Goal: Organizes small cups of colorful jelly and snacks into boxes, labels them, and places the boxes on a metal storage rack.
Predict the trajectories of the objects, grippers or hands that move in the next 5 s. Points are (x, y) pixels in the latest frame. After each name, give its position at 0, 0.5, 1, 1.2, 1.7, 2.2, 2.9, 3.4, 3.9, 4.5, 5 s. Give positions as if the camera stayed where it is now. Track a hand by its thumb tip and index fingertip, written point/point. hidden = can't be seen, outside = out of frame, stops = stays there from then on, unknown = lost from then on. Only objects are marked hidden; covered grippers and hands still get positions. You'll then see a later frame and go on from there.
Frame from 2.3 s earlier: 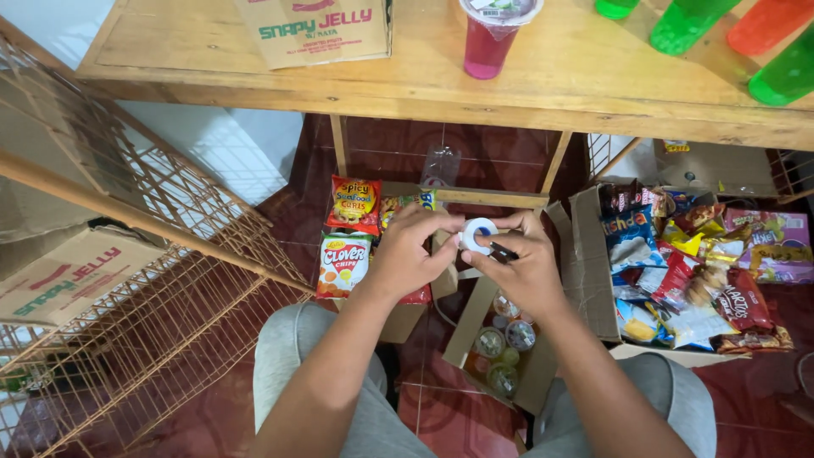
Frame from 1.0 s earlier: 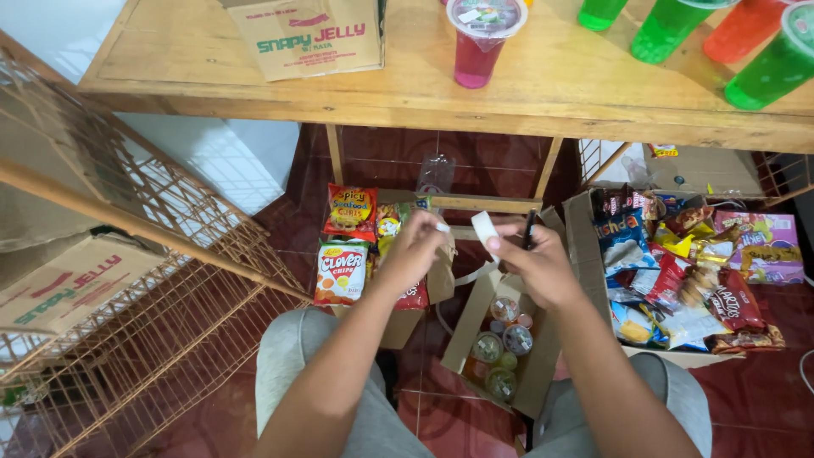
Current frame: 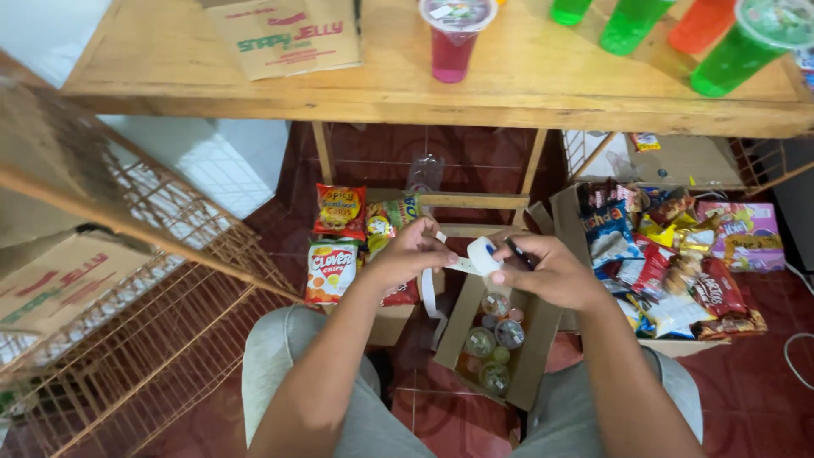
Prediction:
white label tape roll: (483, 256) (430, 267) (394, 286) stops
black pen: (519, 253) (444, 268) (400, 286) (399, 287) (420, 253) (423, 245) (456, 216) (576, 224) (616, 268) (612, 261) (604, 259)
small white label sticker: (440, 237) (397, 244) (373, 275) (372, 273) (383, 259) (406, 249) (442, 198) (547, 201) (580, 269) (570, 261) (570, 264)
yellow-green jelly cup: (386, 260) (386, 260) (386, 260) (386, 260) (386, 260) (392, 260) (418, 229) (513, 244) (588, 257) (585, 250) (583, 249)
left hand: (453, 260)/(443, 236) (413, 259)/(400, 246) (388, 290)/(381, 275) (385, 288)/(363, 269) (369, 277)/(375, 257) (384, 270)/(389, 248) (404, 231)/(399, 230) (522, 270)/(505, 219) (594, 276)/(598, 238) (592, 263)/(598, 228) (589, 255)/(594, 227)
right hand: (494, 280)/(494, 266) (435, 292)/(430, 271) (402, 304)/(398, 280) (398, 303)/(399, 270) (406, 267)/(405, 255) (410, 255)/(411, 256) (439, 235)/(448, 205) (539, 236)/(550, 213) (587, 275)/(593, 266) (579, 269)/(590, 255) (572, 266)/(585, 250)

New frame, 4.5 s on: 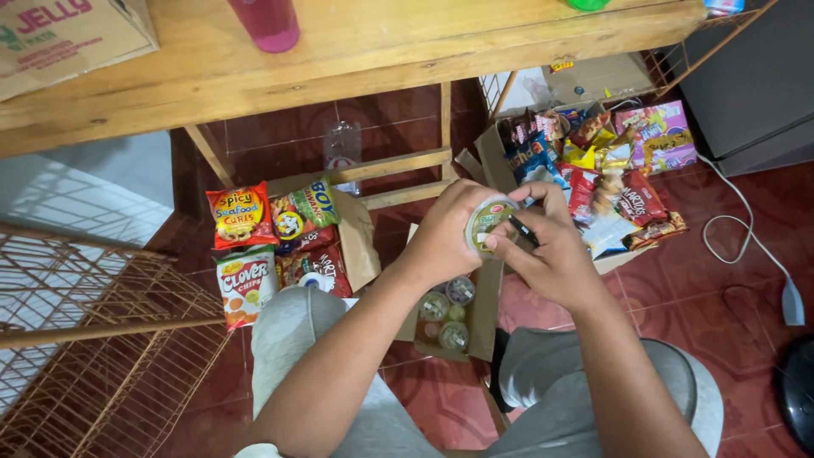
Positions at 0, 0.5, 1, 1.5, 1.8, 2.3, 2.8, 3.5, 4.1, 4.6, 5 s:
black pen: (523, 230) (514, 230) (535, 240) (620, 270) (560, 324) (540, 305) (537, 306) (559, 221) (531, 215) (539, 230) (524, 239)
small white label sticker: (482, 238) (481, 242) (479, 247) (478, 252) (470, 271) (457, 271) (456, 269) (462, 251) (467, 238) (470, 253) (473, 248)
yellow-green jelly cup: (491, 226) (488, 227) (490, 229) (492, 241) (484, 258) (467, 257) (468, 255) (463, 240) (476, 229) (480, 247) (484, 247)
left hand: (503, 236)/(502, 198) (499, 229)/(498, 198) (495, 247)/(495, 200) (501, 269)/(492, 209) (493, 288)/(486, 226) (481, 279)/(472, 226) (478, 272)/(467, 220) (485, 269)/(468, 208) (475, 264)/(464, 196) (464, 231)/(473, 223) (472, 228)/(480, 224)
right hand: (492, 245)/(501, 227) (483, 245)/(494, 224) (483, 240)/(516, 229) (637, 246)/(569, 254) (489, 283)/(522, 288) (472, 268)/(507, 282) (472, 262)/(506, 281) (522, 196)/(515, 186) (500, 220)/(503, 234) (512, 233)/(512, 251) (513, 232)/(500, 247)

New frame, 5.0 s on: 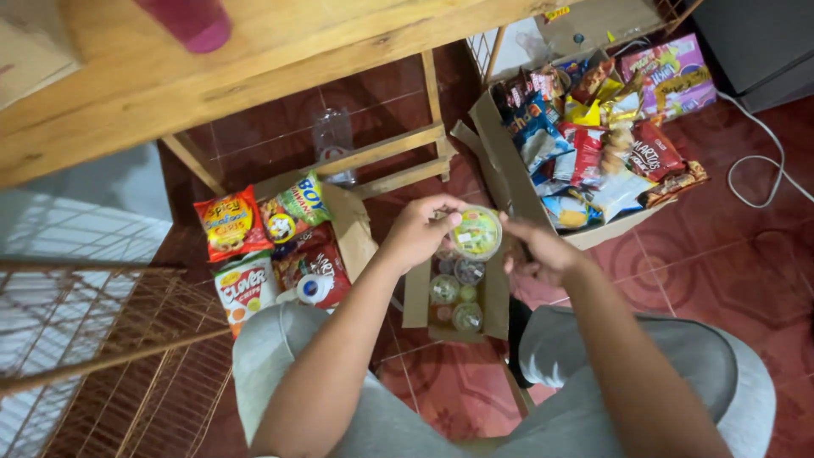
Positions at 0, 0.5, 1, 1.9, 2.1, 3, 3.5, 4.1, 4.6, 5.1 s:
black pen: (519, 220) (513, 226) (483, 231) (464, 232) hidden hidden (467, 230) (474, 235) (480, 240) (501, 257)
yellow-green jelly cup: (476, 234) (474, 246) (470, 254) (446, 242) (450, 242) (444, 248) stops
left hand: (459, 216)/(468, 211) (452, 247)/(459, 235) (450, 263)/(459, 252) (455, 227)/(464, 235) (451, 224)/(452, 232) (447, 241)/(449, 247) (435, 250)/(438, 244) (440, 252)/(444, 239) (452, 241)/(445, 243) (453, 241)/(458, 239)
right hand: (504, 215)/(493, 231) (491, 234)/(502, 220) (477, 244)/(484, 222) (457, 238)/(472, 224) (450, 221)/(476, 223) (455, 242)/(463, 251) (458, 240)/(468, 232) (469, 237)/(477, 228) (472, 242)/(481, 249) (491, 255)/(492, 265)

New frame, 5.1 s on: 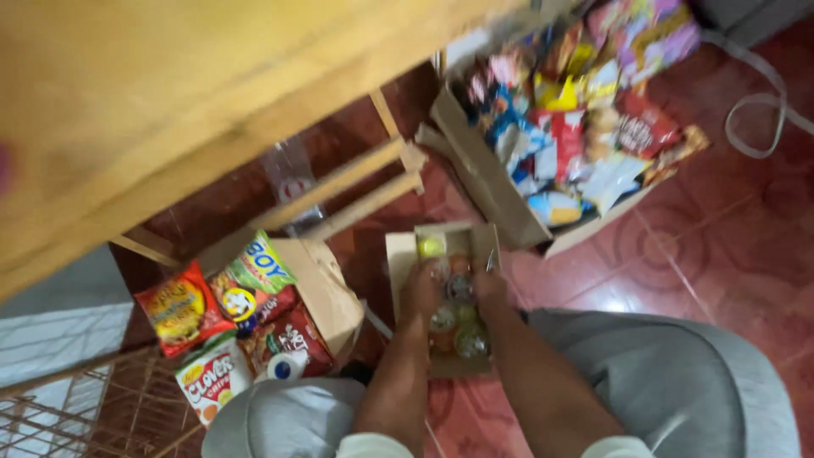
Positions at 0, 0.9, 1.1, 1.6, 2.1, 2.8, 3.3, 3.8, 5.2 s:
black pen: (490, 261) (78, 148) outside (400, 225) (481, 250) (491, 251) hidden hidden hidden
magenta jelly cup: hidden outside outside (460, 251) (458, 260) (464, 252) hidden hidden hidden
left hand: (432, 262)/(437, 258) outside outside (443, 267)/(435, 234) (439, 263)/(440, 259) (436, 268)/(428, 254) (432, 280)/(436, 243) (418, 290)/(425, 267) (437, 272)/(421, 252)
right hand: (478, 262)/(482, 270) outside outside (494, 266)/(495, 276) (472, 262)/(482, 258) (478, 256)/(490, 251) (476, 317)/(486, 296) (469, 319)/(467, 311) (470, 335)/(483, 305)

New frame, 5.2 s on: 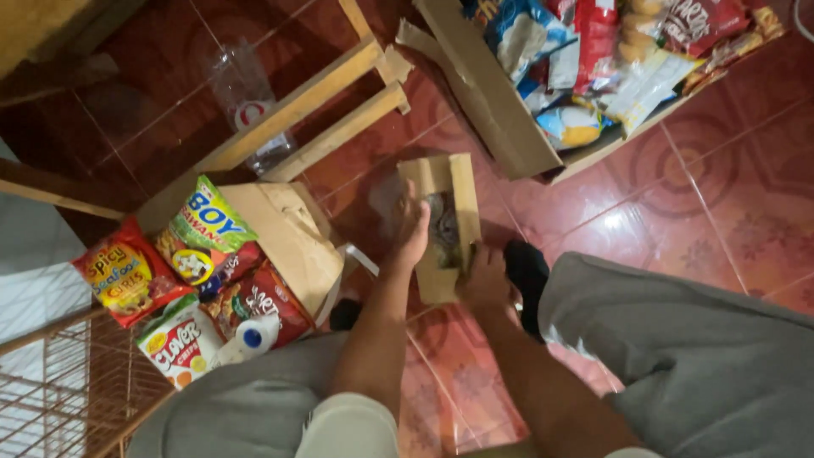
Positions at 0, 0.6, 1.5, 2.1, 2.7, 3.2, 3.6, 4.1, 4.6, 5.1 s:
narrow cardboard box of jelly cups: (440, 229) (439, 229) (467, 269) outside outside outside outside outside outside outside
left hand: (428, 206)/(410, 184) (437, 247)/(416, 237) (416, 306)/(371, 240) outside outside outside outside outside outside outside
right hand: (464, 271)/(478, 240) (452, 251)/(469, 228) (503, 359)/(530, 270) outside outside outside outside outside outside outside

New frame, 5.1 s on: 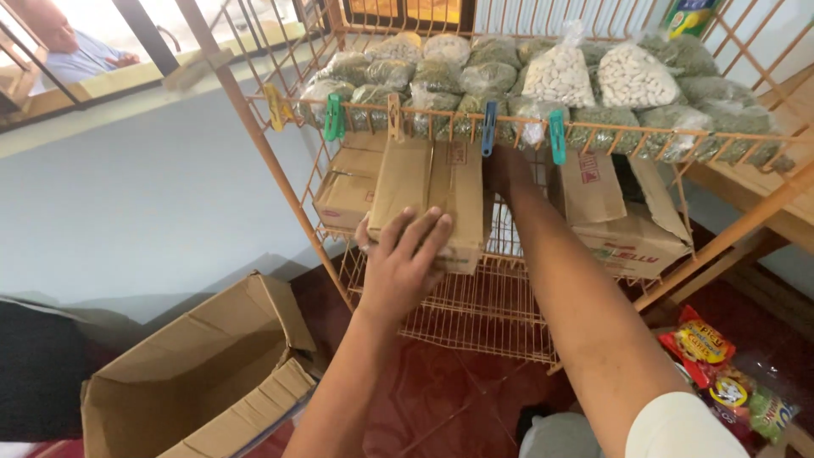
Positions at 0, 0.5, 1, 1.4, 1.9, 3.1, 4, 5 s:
black pen: (483, 217) (480, 214) (497, 151) (487, 178) (467, 231) (450, 269) (650, 269) (653, 261)
narrow cardboard box of jelly cups: (429, 197) (421, 183) (425, 192) (437, 187) (426, 195) (347, 187) stops
open Snapy Jelly cardboard box: (621, 214) (621, 214) (621, 214) (621, 214) (621, 214) (621, 214) (594, 227) (595, 223)
left hand: (438, 260)/(446, 218) (437, 252)/(439, 218) (450, 252)/(444, 219) (455, 244)/(458, 192) (413, 236)/(376, 200) (415, 248)/(400, 233) (551, 209)/(530, 211) (554, 224)/(529, 199)
right hand: (477, 164)/(485, 163) (448, 213)/(482, 191) (496, 160)/(502, 152) (479, 172)/(487, 168) (430, 230)/(472, 183) (422, 268)/(442, 234) (633, 264)/(677, 236) (642, 250)/(666, 227)

